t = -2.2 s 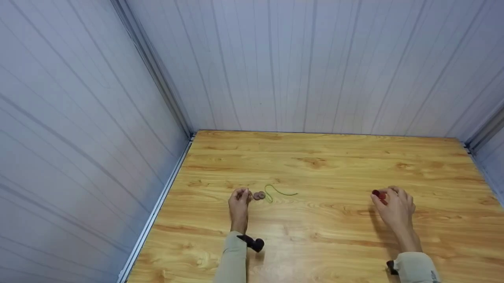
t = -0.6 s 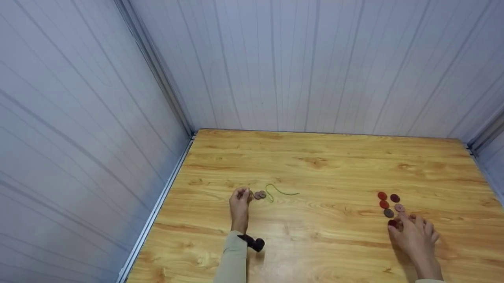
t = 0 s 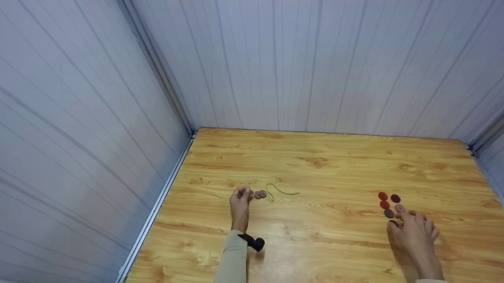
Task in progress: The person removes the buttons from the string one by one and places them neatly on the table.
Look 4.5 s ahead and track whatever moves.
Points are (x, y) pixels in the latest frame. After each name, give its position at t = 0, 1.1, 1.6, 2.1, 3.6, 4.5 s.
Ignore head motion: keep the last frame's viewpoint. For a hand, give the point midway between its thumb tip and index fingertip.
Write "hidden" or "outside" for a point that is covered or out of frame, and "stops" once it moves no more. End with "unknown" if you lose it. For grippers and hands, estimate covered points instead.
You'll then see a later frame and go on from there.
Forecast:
pink button: (262, 193) (262, 193) (262, 193) (262, 193) (263, 194) (283, 187)
green string: (272, 185) (272, 185) (273, 185) (272, 185) (253, 195) (273, 186)
right hand: (388, 217) (319, 190) (293, 191) (276, 196) (259, 193) (279, 187)

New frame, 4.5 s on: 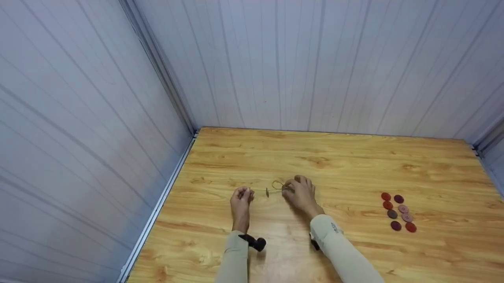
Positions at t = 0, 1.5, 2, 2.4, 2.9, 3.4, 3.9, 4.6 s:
pink button: (285, 187) (326, 177) (335, 177) (342, 177) (349, 179) (352, 182) stops
green string: (275, 186) (292, 187) (296, 185) (298, 188) (300, 188) (300, 187) (300, 188) (269, 190)
right hand: (281, 187) (322, 178) (331, 177) (338, 177) (346, 179) (352, 181) (352, 183) (357, 181)

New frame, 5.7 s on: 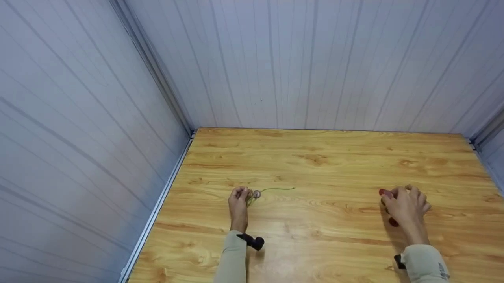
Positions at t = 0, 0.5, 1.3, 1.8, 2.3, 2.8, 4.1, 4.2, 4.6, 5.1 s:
pink button: (385, 197) (403, 217) (413, 232) stops
right hand: (384, 191) (403, 213) (410, 230) (409, 229) (408, 229) (408, 228) (357, 188) (350, 186) (320, 180) (294, 181)

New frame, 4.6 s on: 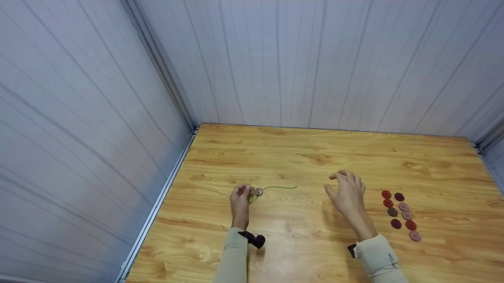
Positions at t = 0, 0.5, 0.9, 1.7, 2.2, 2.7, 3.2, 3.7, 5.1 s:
pink button: (259, 192) (259, 192) (259, 192) (259, 192) (258, 192) (260, 193) (261, 194) (270, 192) (302, 188)
green string: (269, 187) (270, 187) (269, 187) (254, 198) (253, 200) (254, 201) (255, 200) (266, 199) (287, 189)
right hand: (324, 180) (297, 180) (283, 182) (262, 189) (256, 190) (257, 193) (258, 193) (266, 191) (298, 187)

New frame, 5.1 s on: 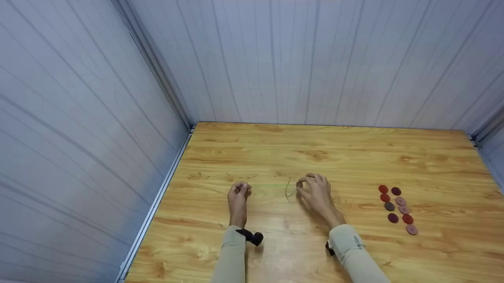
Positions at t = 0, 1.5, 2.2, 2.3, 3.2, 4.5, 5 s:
pink button: (299, 185) (330, 182) (338, 182) (339, 181) (353, 184) (355, 189) (355, 190)
green string: (284, 186) (288, 184) (292, 184) (292, 184) (299, 185) (300, 189) (300, 190)
right hand: (295, 184) (326, 181) (335, 182) (336, 181) (350, 184) (352, 189) (353, 189)

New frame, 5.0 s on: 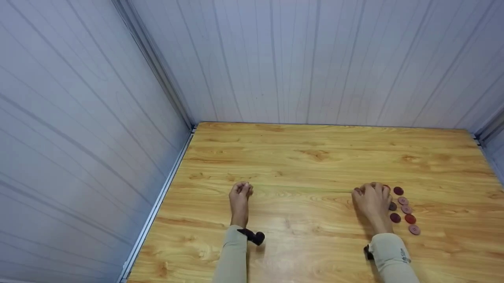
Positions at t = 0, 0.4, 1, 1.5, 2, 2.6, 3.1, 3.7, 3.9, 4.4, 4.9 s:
pink button: (357, 189) (358, 189) (361, 190) (374, 196) (392, 215) (398, 228) stops
green string: (301, 189) (301, 189) (270, 190) (269, 190) (263, 189) stops
left hand: (245, 182) (246, 182) (246, 182) (243, 180) (229, 183) (225, 184) (224, 184) (222, 186) (222, 186) (220, 187) (217, 188)
right hand: (355, 189) (356, 188) (359, 189) (371, 195) (388, 214) (394, 226) (396, 228) (396, 229) (394, 229) (395, 227) (397, 222)

